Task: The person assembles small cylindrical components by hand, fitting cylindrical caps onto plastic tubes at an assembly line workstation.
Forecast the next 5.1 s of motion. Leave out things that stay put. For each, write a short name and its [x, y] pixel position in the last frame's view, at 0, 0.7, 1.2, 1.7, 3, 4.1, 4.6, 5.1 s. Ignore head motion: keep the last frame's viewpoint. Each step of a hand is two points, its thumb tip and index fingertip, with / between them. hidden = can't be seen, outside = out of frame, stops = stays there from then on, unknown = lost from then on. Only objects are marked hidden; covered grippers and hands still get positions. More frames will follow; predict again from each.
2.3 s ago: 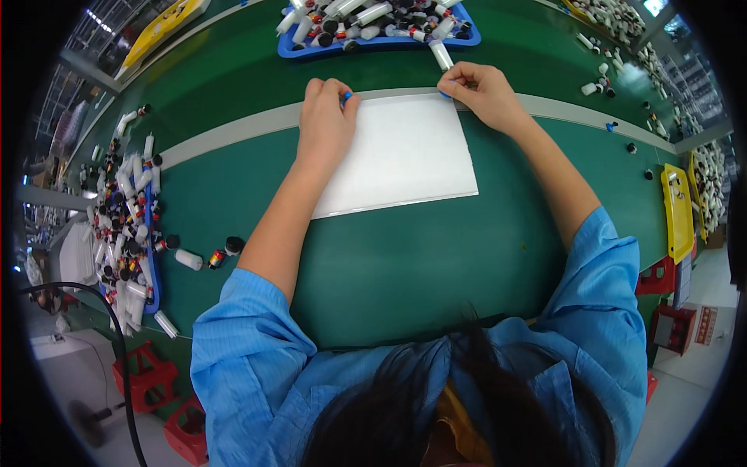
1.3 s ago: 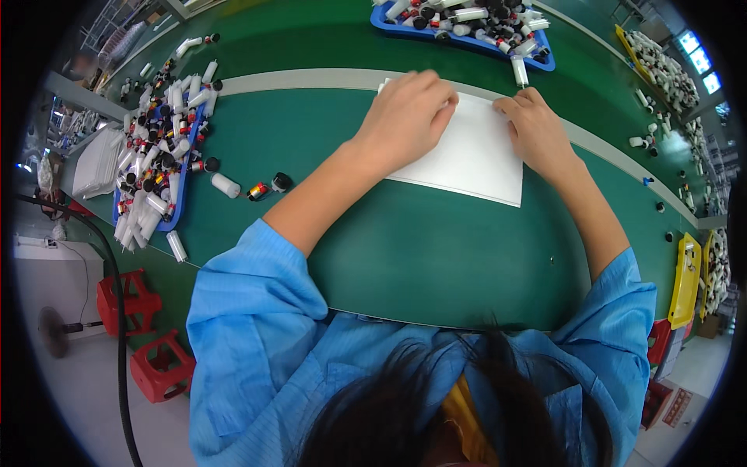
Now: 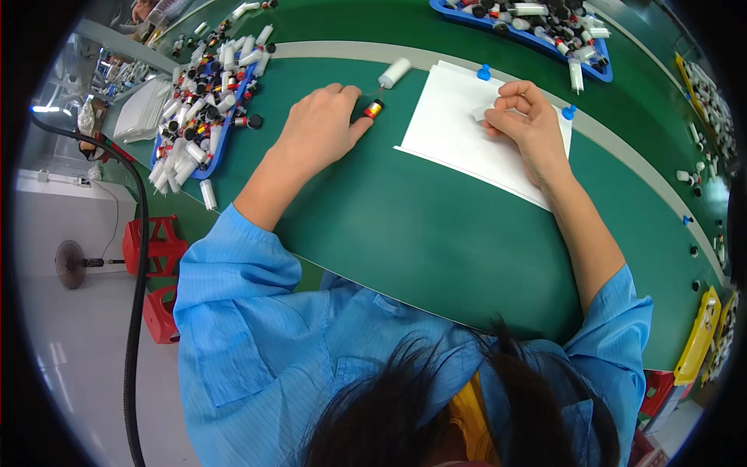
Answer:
blue tray heaped with small bottles: [525, 23] [525, 23] [525, 23] [525, 23] [533, 18] [525, 18] [540, 13] [533, 18]
small bottle with red and yellow band: [372, 110] [418, 48] [493, 71] [504, 73] hidden hidden hidden hidden
short bottle with wide black cap: hidden [414, 82] [486, 114] [494, 122] hidden hidden hidden hidden
white plastic bottle: [394, 72] [448, 43] [508, 60] [508, 60] hidden hidden hidden hidden
small white label: [482, 113] [500, 87] [530, 63] [510, 79] hidden hidden hidden hidden
left hand: [361, 118]/[354, 98] [419, 53]/[428, 52] [486, 75]/[510, 69] [500, 75]/[522, 68] [494, 116]/[507, 121] [445, 4]/[446, 6] outside [426, 8]/[417, 8]
right hand: [489, 113]/[497, 95] [511, 92]/[514, 78] [548, 75]/[543, 63] [525, 80]/[526, 74] [573, 75]/[585, 67] [589, 65]/[591, 73] [591, 86]/[591, 70] [592, 62]/[602, 61]

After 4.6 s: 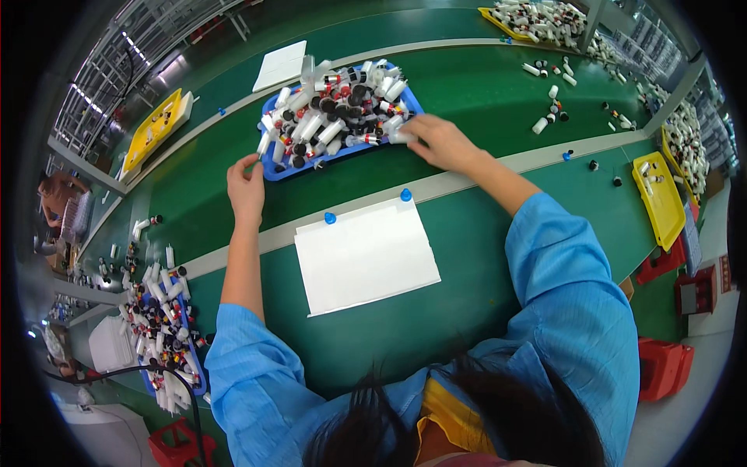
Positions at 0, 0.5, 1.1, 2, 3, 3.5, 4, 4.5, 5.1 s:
blue tray heaped with small bottles: [338, 117] [339, 118] [341, 121] [327, 134] [363, 133] [485, 168] [560, 203] [628, 217] [712, 205]
left hand: [256, 164]/[253, 158] [261, 171]/[256, 171] [261, 178]/[263, 176] [390, 115]/[385, 155] [262, 173]/[276, 177] [409, 179]/[390, 183] [490, 193]/[465, 193] [542, 224]/[540, 210] [524, 263]/[532, 238]
right hand: [411, 142]/[404, 129] [403, 113]/[411, 102] [405, 110]/[406, 111] [384, 133]/[377, 138] [430, 145]/[418, 139] [536, 208]/[532, 190] [588, 254]/[583, 237] [645, 281]/[641, 266] [726, 278]/[725, 266]

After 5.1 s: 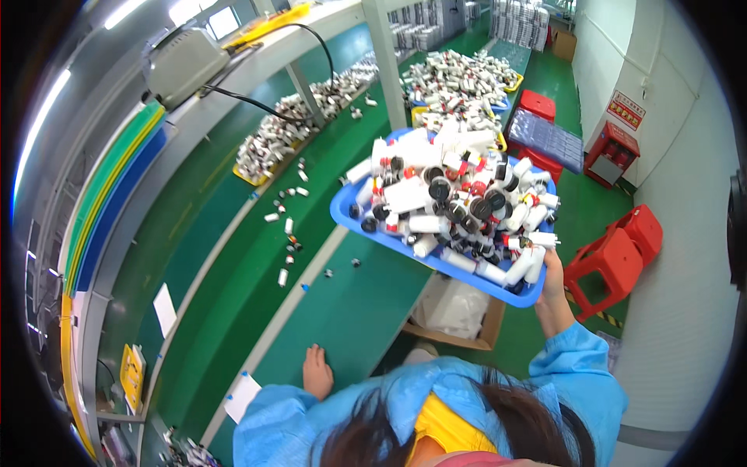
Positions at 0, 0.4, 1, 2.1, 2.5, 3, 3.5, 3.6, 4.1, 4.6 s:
blue tray heaped with small bottles: [449, 210] [494, 213] [568, 245] [558, 242] [530, 243] [460, 223] [434, 195] [435, 192] [430, 187] [433, 186]
yellow tray with a few bottles: [404, 238] [404, 238] [404, 238] [424, 217] [406, 233] [358, 268] [373, 264] stops
left hand: [327, 367]/[321, 351] [324, 376]/[320, 357] [338, 342]/[338, 341] [387, 246]/[391, 258] [383, 279]/[388, 280] [363, 321]/[372, 322] [398, 314]/[414, 318] [417, 313]/[432, 321] [413, 217]/[413, 221] [424, 212]/[425, 216]
right hand: [536, 246]/[528, 234] [572, 265]/[560, 256] [610, 327]/[602, 315] [609, 321]/[599, 306] [579, 308]/[572, 298] [502, 263]/[499, 254] [476, 214]/[474, 214] [476, 210]/[474, 212] [478, 209]/[479, 208] [485, 207]/[485, 208]

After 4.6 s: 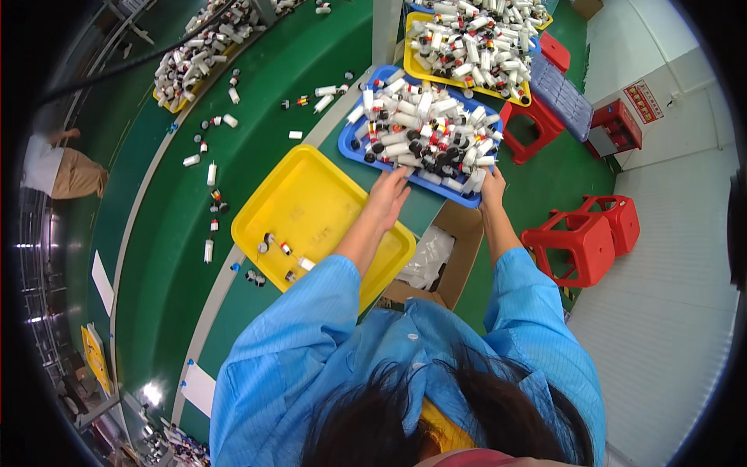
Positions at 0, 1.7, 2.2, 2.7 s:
left hand: [403, 168]/[401, 167] [329, 437]/[332, 436] [245, 454]/[242, 454] [241, 428]/[235, 426]
right hand: [479, 164]/[477, 164] [221, 359]/[221, 358] [221, 354]/[220, 352] [220, 371]/[219, 366]

